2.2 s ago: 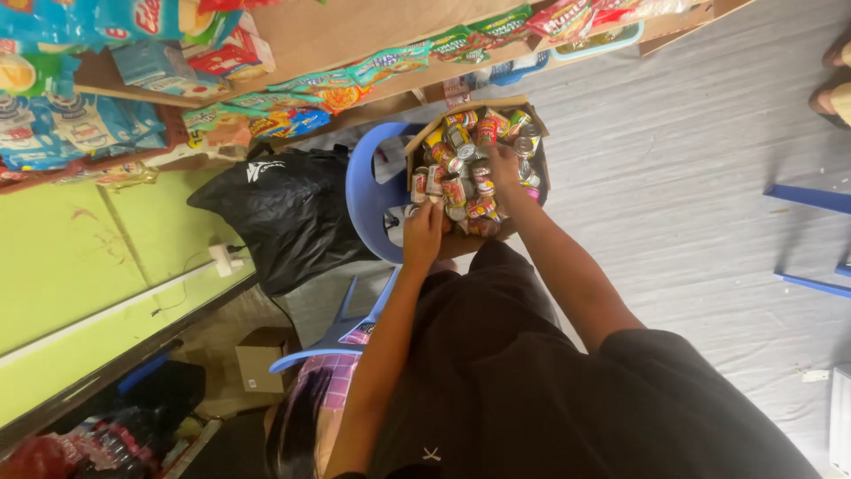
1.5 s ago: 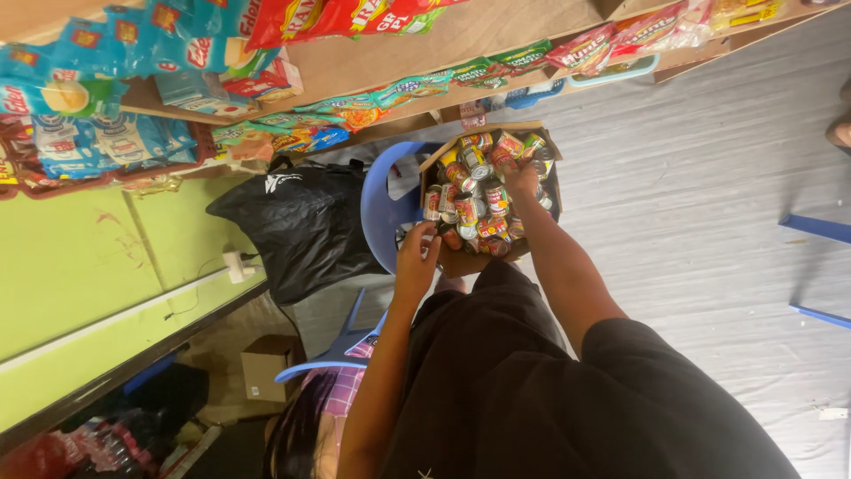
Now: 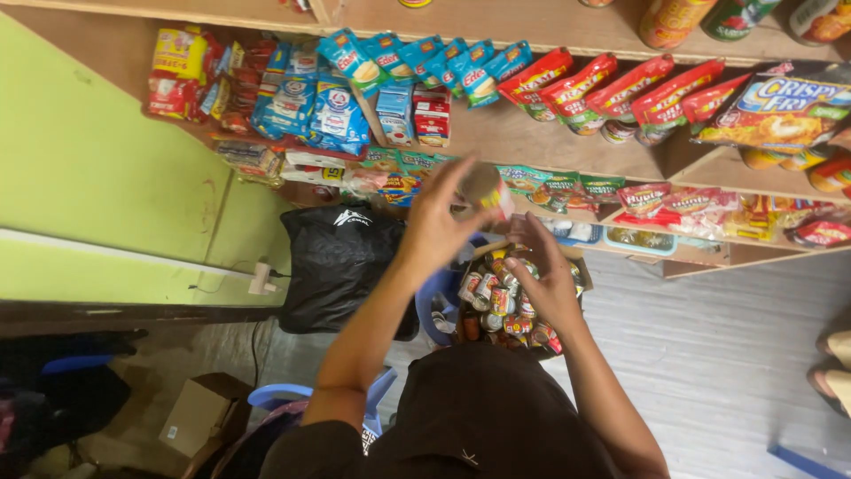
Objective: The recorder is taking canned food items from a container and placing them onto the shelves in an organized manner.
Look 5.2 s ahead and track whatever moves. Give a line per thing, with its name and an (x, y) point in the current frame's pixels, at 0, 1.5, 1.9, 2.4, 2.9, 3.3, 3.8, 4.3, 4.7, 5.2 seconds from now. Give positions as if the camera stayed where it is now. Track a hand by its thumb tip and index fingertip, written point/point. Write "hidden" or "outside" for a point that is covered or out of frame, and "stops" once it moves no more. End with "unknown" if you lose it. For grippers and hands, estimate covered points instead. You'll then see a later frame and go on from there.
red and yellow Family's sardine can: (485, 192) outside outside outside outside hidden hidden hidden hidden hidden
left hand: (496, 214)/(476, 153) outside outside outside outside (525, 200)/(527, 175) (506, 295)/(498, 297) (494, 297)/(505, 277) (501, 296)/(504, 276) (498, 291)/(499, 268)
right hand: (508, 261)/(530, 214) (507, 296)/(509, 263) (505, 296)/(506, 266) (503, 295)/(503, 268) (505, 296)/(503, 266) (551, 294)/(545, 287) (578, 311)/(571, 320) (548, 304)/(551, 302) (530, 273)/(534, 264) (517, 270)/(525, 260)

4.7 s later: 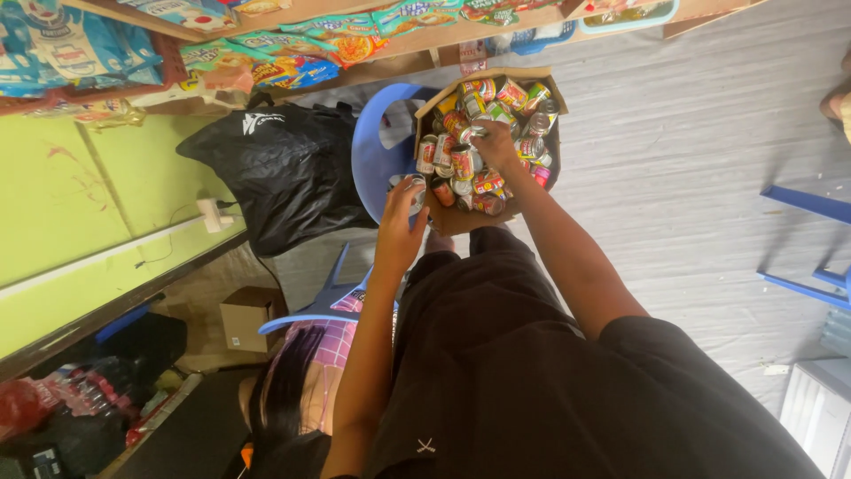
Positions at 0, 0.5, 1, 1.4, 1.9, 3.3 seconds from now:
green Young's Town sardine can: (475, 134) (472, 124) (448, 163) (443, 164) (438, 186) outside
left hand: (426, 209)/(420, 185) (415, 211)/(406, 184) (430, 205)/(422, 170) (453, 195)/(421, 144) (446, 203)/(403, 147) outside
right hand: (471, 138)/(473, 124) (458, 135)/(465, 118) (464, 163)/(458, 149) (478, 174)/(468, 133) (444, 222)/(458, 160) (474, 227)/(482, 176)

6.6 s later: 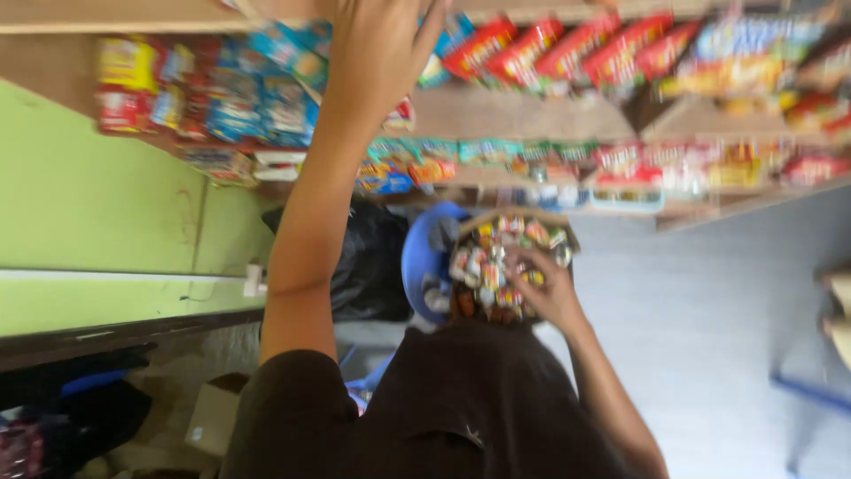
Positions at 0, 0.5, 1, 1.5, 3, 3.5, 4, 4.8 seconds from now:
red Young's Town sardine can: hidden (522, 260) (513, 259) (513, 261) hidden hidden outside outside
right hand: (510, 273)/(509, 254) (529, 291)/(526, 296) (502, 273)/(518, 248) (509, 265)/(522, 247) (488, 234)/(509, 192) (486, 239)/(504, 197) (492, 248)/(500, 216) (522, 293)/(526, 292)

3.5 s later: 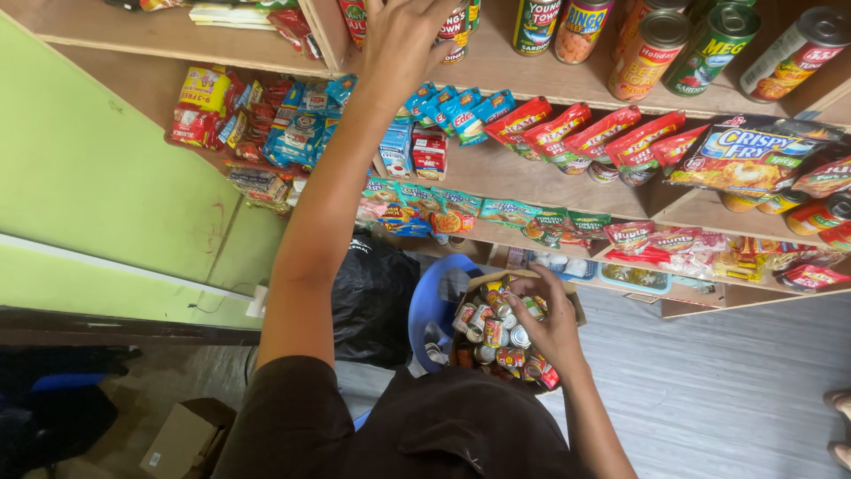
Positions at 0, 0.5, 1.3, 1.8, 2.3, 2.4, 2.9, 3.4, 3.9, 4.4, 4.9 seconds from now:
green Young's Town sardine can: hidden hidden (567, 329) (557, 337) (562, 337) (561, 338) (540, 305) (542, 185) (551, 33) stops
right hand: (511, 299)/(534, 263) (514, 309)/(527, 280) (529, 362)/(532, 362) (548, 346)/(565, 342) (545, 331)/(566, 331) (545, 331)/(566, 330) (533, 318)/(547, 288) (556, 278)/(597, 239) (557, 297)/(593, 258) (549, 300)/(577, 262) (553, 301)/(580, 263)

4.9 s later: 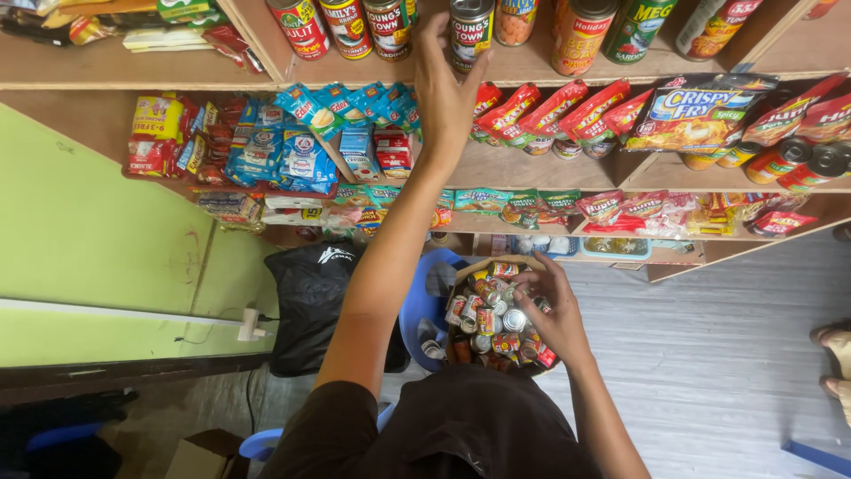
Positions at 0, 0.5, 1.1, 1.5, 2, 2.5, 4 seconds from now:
red and yellow Family's sardine can: hidden hidden hidden (541, 335) (536, 341) (535, 333) (489, 268)
left hand: (489, 52)/(446, 16) (485, 46)/(446, 17) (503, 290)/(503, 276) (474, 330)/(469, 331) (483, 327)/(484, 316) (478, 333)/(479, 321) (488, 275)/(478, 245)
right hand: (516, 295)/(536, 252) (522, 296)/(543, 255) (536, 337)/(536, 328) (536, 365)/(543, 362) (518, 353)/(533, 327) (521, 340)/(526, 327) (493, 304)/(520, 272)

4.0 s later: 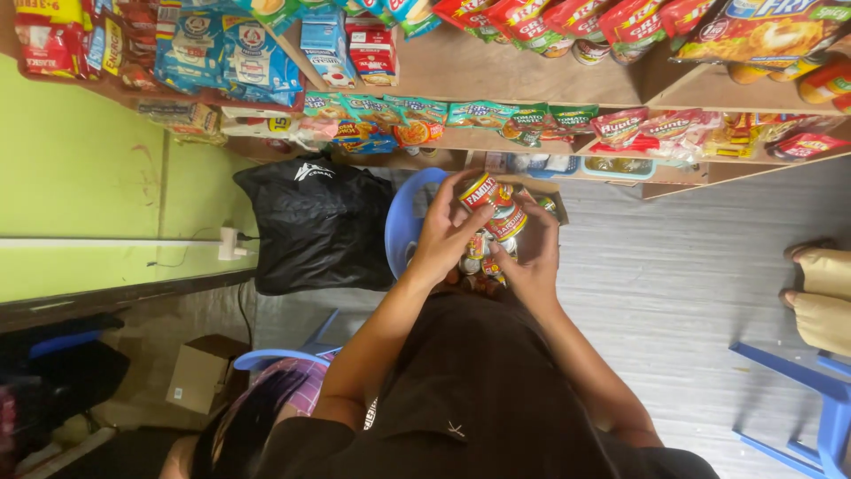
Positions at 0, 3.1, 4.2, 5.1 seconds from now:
red and yellow Family's sardine can: (491, 206) outside hidden hidden
left hand: (488, 210)/(478, 173) outside (491, 258)/(492, 236) (499, 253)/(500, 228)
right hand: (492, 243)/(525, 207) (512, 215)/(519, 192) (525, 271)/(553, 254) (530, 256)/(551, 248)

